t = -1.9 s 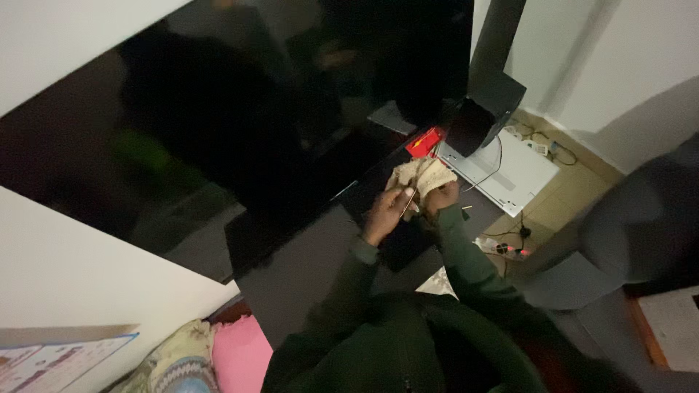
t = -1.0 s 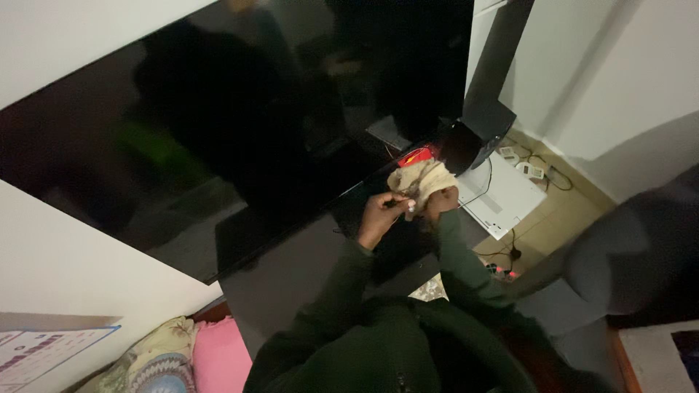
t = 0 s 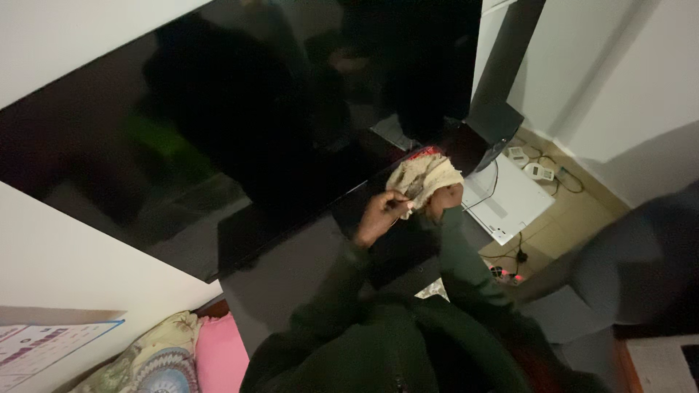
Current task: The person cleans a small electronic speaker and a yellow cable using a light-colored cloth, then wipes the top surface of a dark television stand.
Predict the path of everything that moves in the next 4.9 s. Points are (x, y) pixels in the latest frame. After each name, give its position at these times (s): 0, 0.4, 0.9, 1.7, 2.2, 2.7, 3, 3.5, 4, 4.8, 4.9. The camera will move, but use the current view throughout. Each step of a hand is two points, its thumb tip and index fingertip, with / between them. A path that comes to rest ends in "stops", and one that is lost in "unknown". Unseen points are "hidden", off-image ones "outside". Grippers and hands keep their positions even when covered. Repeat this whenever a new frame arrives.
right hand: (436, 179)/(432, 176) (421, 191)/(419, 180) (425, 190)/(420, 181) (442, 177)/(427, 171) (440, 179)/(435, 172) (456, 175)/(447, 177) (435, 185)/(429, 185) (430, 185)/(427, 186) (435, 180)/(431, 183) (430, 187)/(425, 178) (439, 181)/(432, 170)

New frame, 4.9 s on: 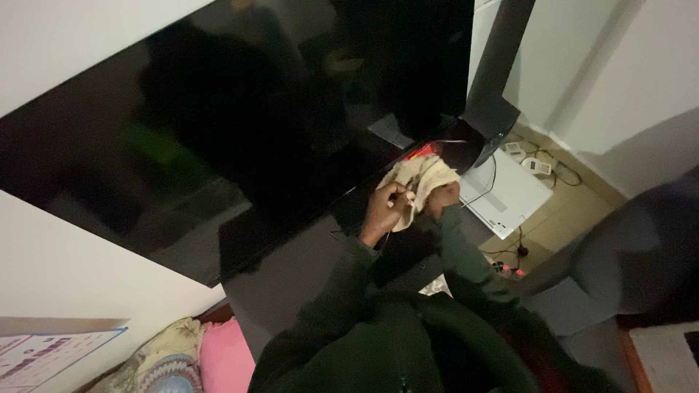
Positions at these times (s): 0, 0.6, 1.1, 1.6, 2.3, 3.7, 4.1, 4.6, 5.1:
left hand: (409, 195)/(409, 195) (408, 197)/(408, 197) (412, 193)/(412, 192) (409, 192)/(412, 195) (411, 190)/(416, 194) (422, 193)/(425, 192) (415, 191)/(413, 190) stops

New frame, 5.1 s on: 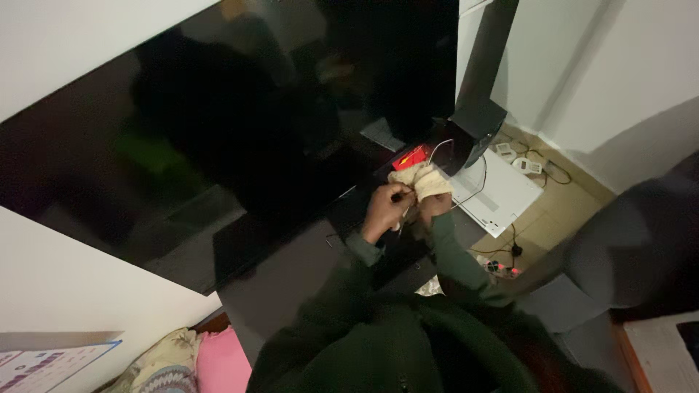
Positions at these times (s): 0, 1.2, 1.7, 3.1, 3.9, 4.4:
cream cloth: (422, 180) (425, 179) (423, 179) (428, 174) (435, 172) (425, 178)
left hand: (415, 195)/(414, 195) (415, 193)/(416, 192) (412, 190)/(412, 192) (410, 193)/(412, 194) (418, 198)/(428, 203) (412, 196)/(417, 201)
right hand: (423, 186)/(423, 176) (429, 180)/(426, 175) (421, 183)/(420, 174) (427, 180)/(423, 173) (443, 176)/(437, 170) (425, 184)/(421, 176)

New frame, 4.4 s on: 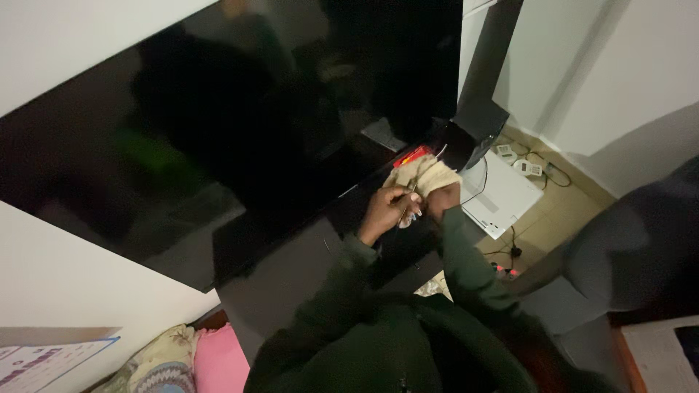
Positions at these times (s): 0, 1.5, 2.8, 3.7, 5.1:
left hand: (413, 195)/(418, 201) (420, 201)/(426, 206) (420, 197)/(424, 203) (427, 203)/(424, 208) (420, 199)/(418, 206)
right hand: (425, 183)/(421, 176) (440, 180)/(436, 169) (428, 188)/(425, 185) (441, 181)/(436, 173) (424, 184)/(421, 182)

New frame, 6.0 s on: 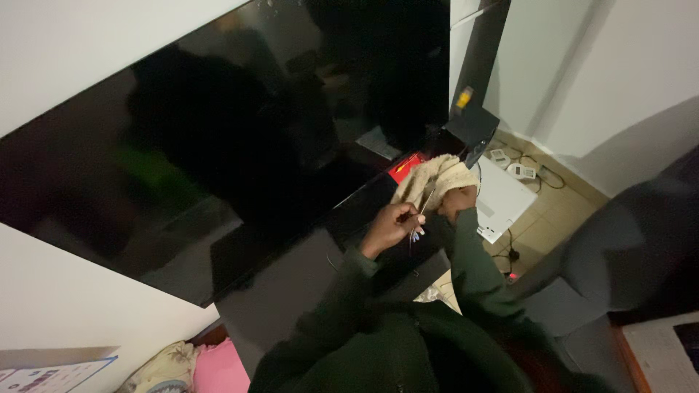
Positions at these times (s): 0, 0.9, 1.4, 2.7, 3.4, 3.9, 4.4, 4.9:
cream cloth: (436, 179) (444, 180) (433, 185) (424, 188) (426, 187) (424, 187) (432, 183) (436, 181)
left hand: (424, 218)/(420, 222) (420, 214)/(427, 222) (416, 199)/(423, 208) (412, 198)/(418, 211) (415, 199)/(420, 212) (411, 197)/(418, 209) stops
right hand: (445, 187)/(441, 178) (455, 183)/(449, 176) (425, 189)/(425, 187) (428, 190)/(422, 186) (434, 190)/(428, 182) (414, 197)/(416, 191) (427, 189)/(420, 190) (440, 184)/(435, 178)

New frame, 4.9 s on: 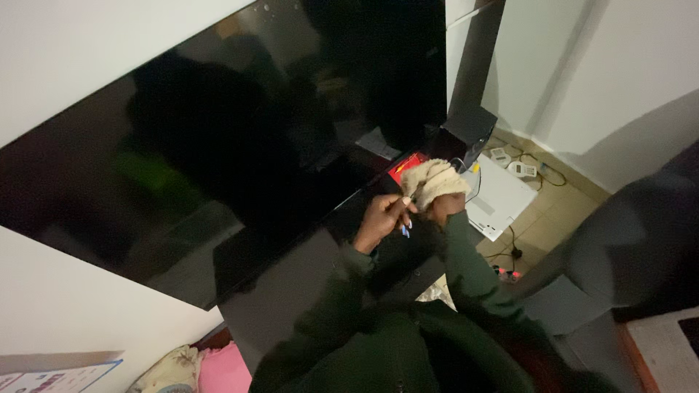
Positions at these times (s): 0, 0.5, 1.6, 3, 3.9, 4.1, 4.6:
cream cloth: (435, 180) (439, 179) (432, 182) (435, 183) (436, 179) (448, 174) (438, 180)
left hand: (407, 198)/(414, 213) (410, 207)/(419, 220) (409, 212)/(414, 213) (409, 208)/(417, 210) (414, 213)/(419, 217) (413, 211)/(418, 217) (411, 202)/(414, 206)
right hand: (439, 183)/(433, 177) (450, 181)/(449, 176) (440, 179)/(436, 173) (420, 206)/(425, 183) (444, 179)/(440, 171) (454, 176)/(450, 170) (439, 187)/(436, 185)

